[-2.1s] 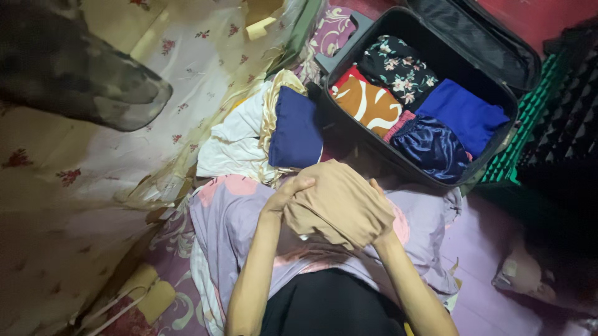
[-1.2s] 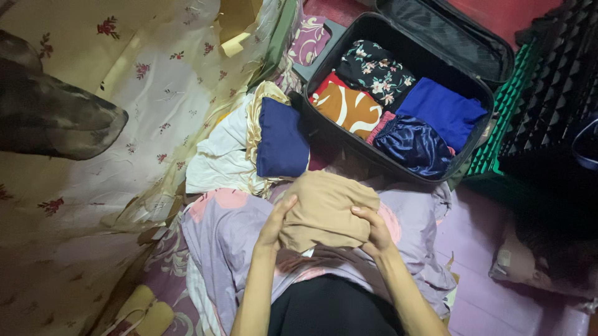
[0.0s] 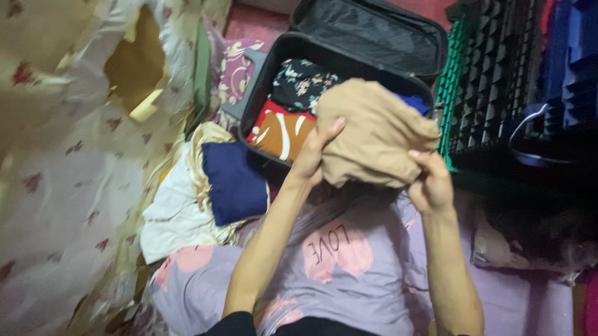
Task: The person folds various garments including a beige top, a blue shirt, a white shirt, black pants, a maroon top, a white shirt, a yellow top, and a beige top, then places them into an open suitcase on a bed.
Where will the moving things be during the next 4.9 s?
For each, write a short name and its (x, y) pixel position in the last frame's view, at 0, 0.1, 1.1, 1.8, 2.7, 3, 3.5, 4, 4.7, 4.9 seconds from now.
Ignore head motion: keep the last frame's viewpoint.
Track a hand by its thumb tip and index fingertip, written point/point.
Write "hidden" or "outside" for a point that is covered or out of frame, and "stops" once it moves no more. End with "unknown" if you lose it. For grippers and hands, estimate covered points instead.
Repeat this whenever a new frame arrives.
beige top: (374, 133) (401, 105) (393, 111) (392, 104) (377, 118) stops
navy blue shirt: (234, 182) (234, 182) (234, 182) (234, 182) (234, 182) (234, 182) (234, 181) (245, 192) (305, 238) (308, 264)
left hand: (340, 123)/(351, 113) (365, 89)/(378, 83) (385, 139)/(397, 99) (382, 125)/(382, 100) (328, 168)/(331, 155) (232, 199)/(218, 187) (230, 210)/(221, 211) (227, 208)/(220, 209) (253, 255)/(257, 251) (266, 262)/(278, 247)
right hand: (416, 153)/(407, 136) (443, 127)/(437, 110) (396, 114)/(413, 92) (394, 119)/(410, 100) (366, 172)/(371, 151) (367, 207)/(366, 194) (325, 242)/(319, 231) (296, 251)/(292, 247) (314, 255)/(312, 244) (326, 285)/(319, 253)

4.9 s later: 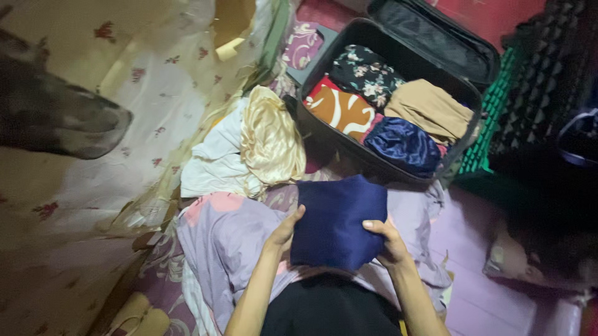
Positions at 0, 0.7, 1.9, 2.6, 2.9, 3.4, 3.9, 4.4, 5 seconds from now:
navy blue shirt: (338, 222) (352, 212) (333, 193) (337, 179) (331, 184) (321, 188) (322, 182) (332, 183) (328, 181)
left hand: (304, 208)/(314, 201) (332, 183)/(333, 173) (312, 196)/(323, 183) (321, 196)/(310, 160) (312, 190)/(317, 166) (283, 182)/(296, 167) (279, 181)/(286, 165) (308, 210)/(307, 205) (264, 182)/(277, 172)
right hand: (368, 225)/(361, 202) (391, 227)/(377, 222) (355, 197)/(348, 181) (360, 173)/(351, 151) (346, 205)/(330, 176) (346, 192)/(339, 184) (353, 174)/(345, 162) (361, 163)/(354, 162) (386, 166)/(377, 151)

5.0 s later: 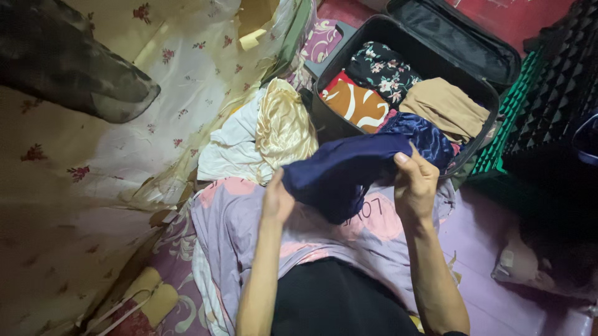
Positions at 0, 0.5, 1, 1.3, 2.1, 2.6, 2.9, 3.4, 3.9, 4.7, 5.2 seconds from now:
navy blue shirt: (342, 173) (342, 163) (344, 157) (342, 157) (348, 153) (347, 158) (343, 164) (345, 172) (351, 161) (351, 162) (343, 174)
left hand: (280, 170)/(292, 162) (275, 157)/(271, 131) (256, 136)/(241, 108) (250, 132)/(241, 115) (294, 144)/(287, 120) (343, 159)/(337, 133) (322, 150)/(321, 127) (310, 152)/(311, 120) (335, 173)/(336, 146) (309, 166)/(326, 158) (317, 189)/(328, 176)
right hand: (401, 157)/(393, 143) (429, 158)/(420, 145) (452, 143)/(452, 129) (454, 137)/(440, 134) (409, 145)/(405, 137) (377, 203)/(346, 173) (386, 175)/(370, 162) (370, 180)/(366, 161) (370, 162)/(373, 143) (360, 174)/(364, 155) (374, 163)/(359, 156)

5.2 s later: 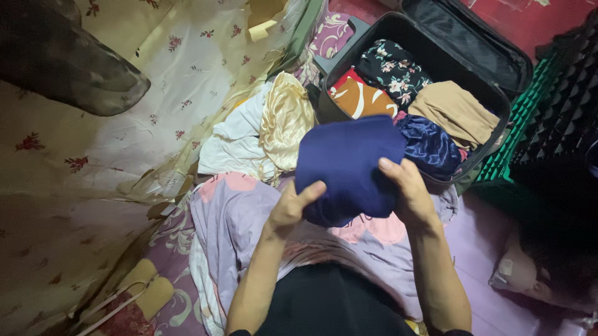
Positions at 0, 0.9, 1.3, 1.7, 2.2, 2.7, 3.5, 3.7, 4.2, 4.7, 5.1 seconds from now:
navy blue shirt: (349, 170) (354, 158) (359, 153) (378, 129) (418, 101) (391, 116) (348, 159) (330, 156) (324, 170) (328, 207) (334, 206)
left hand: (323, 184)/(334, 171) (308, 147)/(319, 141) (312, 149)/(318, 125) (319, 140)/(315, 110) (327, 92)/(327, 63) (338, 135)/(304, 67) (320, 157)/(324, 142) (303, 152)/(307, 136) (292, 141)/(298, 131) (306, 177)/(314, 162) (304, 203)/(331, 190)
right hand: (383, 161)/(367, 152) (384, 166)/(383, 153) (404, 155)/(397, 144) (445, 137)/(440, 113) (506, 93)/(492, 93) (473, 96)/(452, 93) (411, 109)/(387, 112) (402, 140)/(376, 136) (350, 216)/(350, 183) (349, 216)/(340, 191) (364, 210)/(346, 198)

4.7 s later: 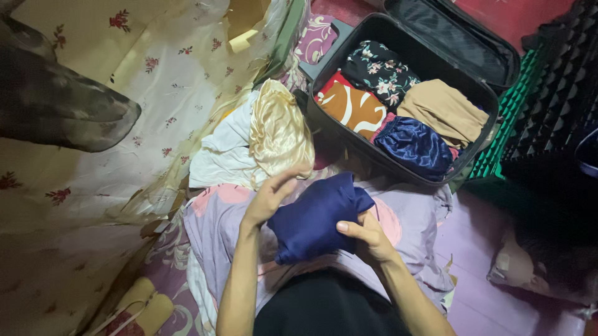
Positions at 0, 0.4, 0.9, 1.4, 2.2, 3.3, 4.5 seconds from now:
navy blue shirt: (320, 217) (326, 216) (338, 209) (325, 193) (348, 194) (369, 214) (399, 79)
left hand: (297, 188)/(305, 171) (296, 215)/(323, 199) (329, 225)/(332, 202) (299, 188)/(308, 177) (313, 202)/(315, 189) (327, 198)/(340, 198) (375, 66)/(374, 65)
right hand: (341, 227)/(332, 200) (355, 220)/(338, 207) (373, 201)/(352, 182) (398, 203)/(386, 185) (369, 211)/(367, 194) (401, 219)/(390, 205) (422, 99)/(420, 90)

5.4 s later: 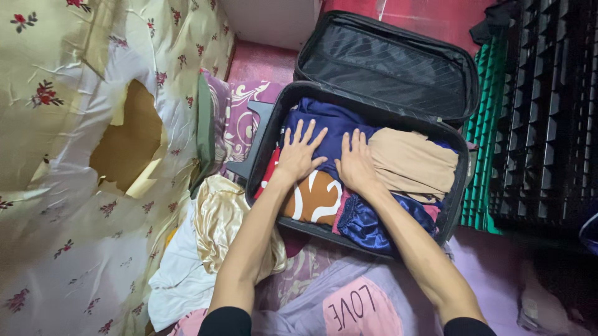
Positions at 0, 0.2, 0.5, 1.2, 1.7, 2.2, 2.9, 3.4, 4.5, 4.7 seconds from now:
navy blue shirt: (325, 133) (325, 132) (323, 132) (304, 163) stops
white shirt: (178, 261) (178, 261) (178, 261) (178, 261) (178, 261) (178, 261) (181, 250) (214, 276) outside outside
gold satin garment: (224, 219) (224, 219) (224, 219) (224, 219) (224, 219) (224, 219) (224, 219) (242, 244) outside outside
left hand: (326, 161)/(325, 129) (325, 159)/(326, 127) (322, 160)/(324, 129) (244, 267)/(249, 258) (221, 305)/(222, 296) (168, 284)/(149, 283) (177, 282)/(171, 273) (218, 307)/(217, 299) outside outside
right hand: (336, 162)/(347, 134) (334, 161)/(346, 134) (334, 162)/(345, 135) (282, 283)/(280, 264) (321, 325)/(319, 311) (328, 332)/(327, 318) (329, 330)/(328, 316) (307, 335)/(307, 309) outside outside

